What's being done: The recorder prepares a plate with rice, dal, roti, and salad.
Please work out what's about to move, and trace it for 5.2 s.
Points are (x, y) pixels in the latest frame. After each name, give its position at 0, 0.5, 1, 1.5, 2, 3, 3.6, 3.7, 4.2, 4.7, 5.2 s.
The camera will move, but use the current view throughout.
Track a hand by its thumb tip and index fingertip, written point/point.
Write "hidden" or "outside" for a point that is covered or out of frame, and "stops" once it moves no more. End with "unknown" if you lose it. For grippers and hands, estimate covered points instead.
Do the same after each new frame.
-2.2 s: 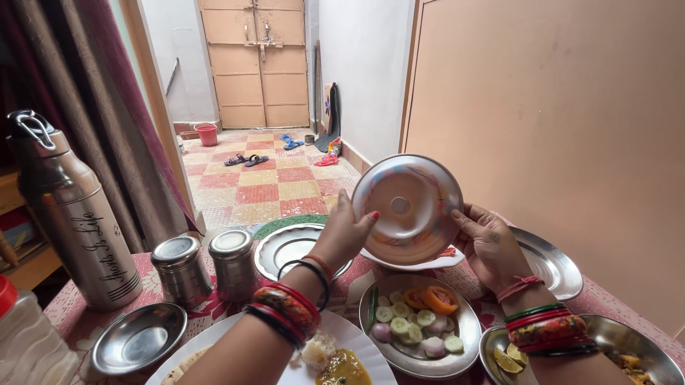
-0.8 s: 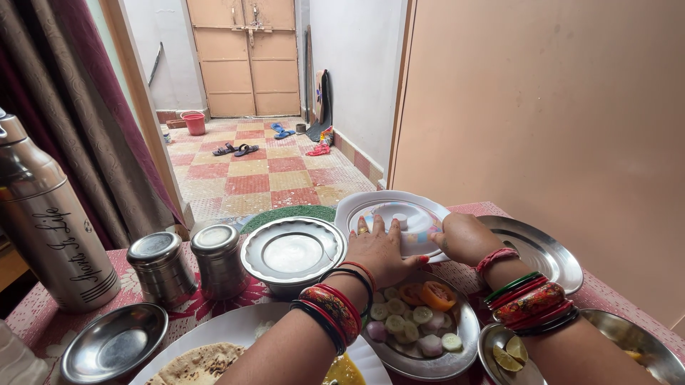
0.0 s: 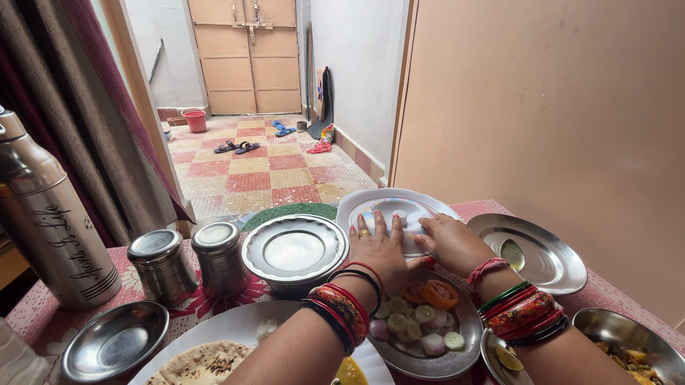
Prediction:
steel salad plate: (424, 326) (424, 326) (424, 326) (421, 325) (425, 319) (317, 379) (232, 374) (235, 374) outside outside outside
white dinner plate with roti, rice and dal: (265, 355) (265, 355) (265, 355) (265, 355) (265, 355) (265, 355) outside outside (337, 380) outside outside
left hand: (432, 261)/(396, 212) (424, 258)/(391, 215) (336, 313)/(334, 285) outside/(282, 350) outside/(292, 370) (225, 352)/(273, 353) outside/(171, 365) outside/(151, 374) outside/(179, 378) outside outside
right hand: (416, 237)/(421, 222) (423, 234)/(422, 219) (420, 343)/(412, 325) (416, 370)/(410, 356) (427, 356)/(423, 339) outside (369, 345)/(368, 315) (371, 342)/(371, 318) (406, 333)/(410, 318) (350, 330)/(338, 310) outside

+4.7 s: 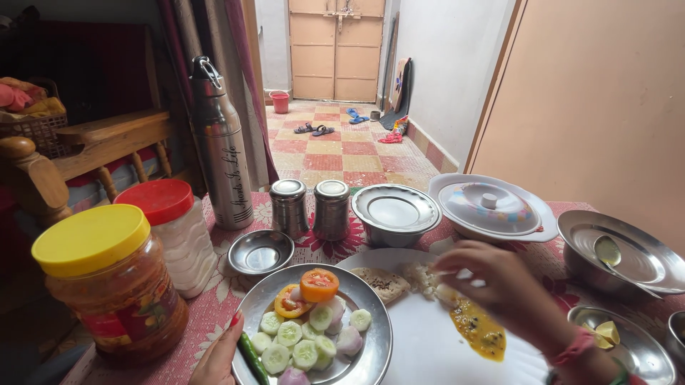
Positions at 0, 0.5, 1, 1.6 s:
left hand: (251, 355)/(236, 319) (249, 354)/(242, 320) (229, 323)/(265, 316) (225, 325)/(261, 320)
right hand: (443, 284)/(431, 266) (328, 347)/(307, 327) (312, 333)/(306, 323) (328, 372)/(315, 347)

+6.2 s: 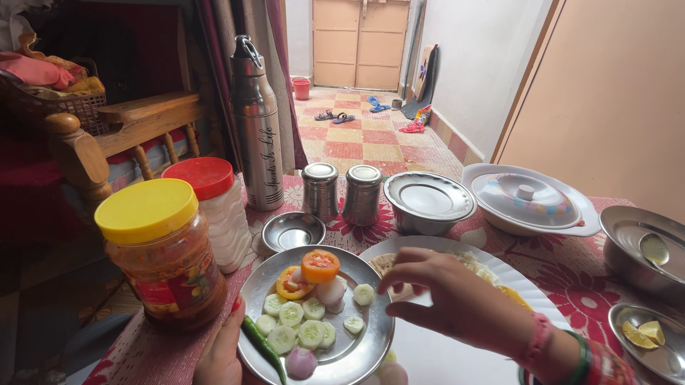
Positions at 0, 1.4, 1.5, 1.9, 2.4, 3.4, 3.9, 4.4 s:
steel salad plate: (316, 317) (308, 305) (306, 305) (305, 303) (326, 310) (306, 293) (306, 295) (312, 299)
cucumber slice: (364, 294) (400, 353) (393, 359) (384, 359) (382, 361) (378, 366) stops
cucumber slice: (311, 334) (311, 334) (311, 334) (311, 334) (311, 334) (408, 315) (382, 335) (382, 338)
left hand: (236, 306)/(253, 299) (228, 296)/(252, 289) (228, 295)/(249, 289) (226, 296)/(247, 290) (244, 301)/(263, 296) (228, 292)/(246, 283) (228, 290)/(247, 283) (234, 292)/(255, 285)
right hand: (388, 317)/(377, 293) (402, 370)/(397, 346) (399, 375)/(391, 353) (388, 378)/(374, 355) (362, 328)/(346, 305) (410, 339)/(408, 309) (387, 353)/(375, 328) (405, 319)/(397, 307)

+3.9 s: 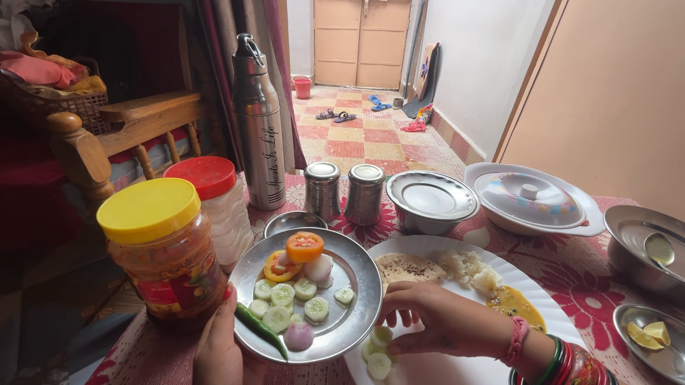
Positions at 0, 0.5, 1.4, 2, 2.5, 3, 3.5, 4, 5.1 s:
steel salad plate: (305, 295) (311, 299) (337, 309) (320, 300) (317, 298) (325, 303) (347, 311) (357, 320) (361, 321)
thin tomato slice: (281, 266) (281, 266) (281, 266) (281, 266) (281, 266) (281, 266) (281, 266) (329, 283) (325, 284)
cucumber slice: (316, 309) (316, 309) (348, 322) (387, 297) (395, 347) stops
left hand: (227, 291)/(246, 283) (233, 293)/(254, 285) (256, 293)/(282, 288) (243, 294)/(264, 286) (237, 293)/(257, 286) (244, 297)/(266, 286) (266, 291)/(295, 289) (276, 300)/(295, 293) (278, 303)/(298, 298)
right hand: (387, 353)/(375, 328) (405, 319)/(397, 307) (348, 343)/(358, 314) (388, 316)/(392, 292) (397, 360)/(404, 342) (408, 317)/(406, 305) (347, 288)/(342, 267) (330, 292)/(340, 284) (343, 309)/(338, 288)

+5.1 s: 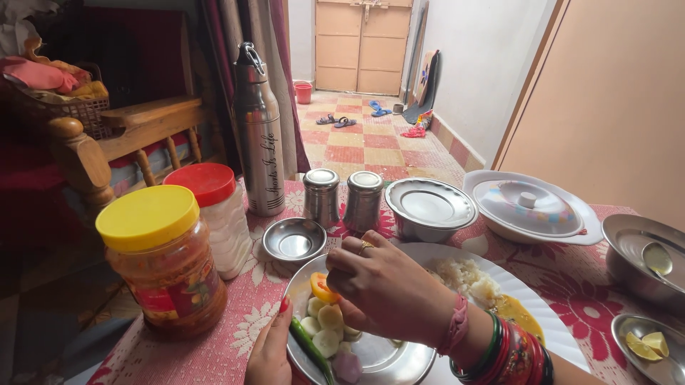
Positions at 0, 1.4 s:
steel salad plate: (362, 325) (330, 299)
thin tomato slice: (325, 288) (438, 358)
left hand: (278, 306)/(298, 301) (255, 291)/(277, 283)
right hand: (343, 313)/(339, 291) (459, 376)/(455, 366)

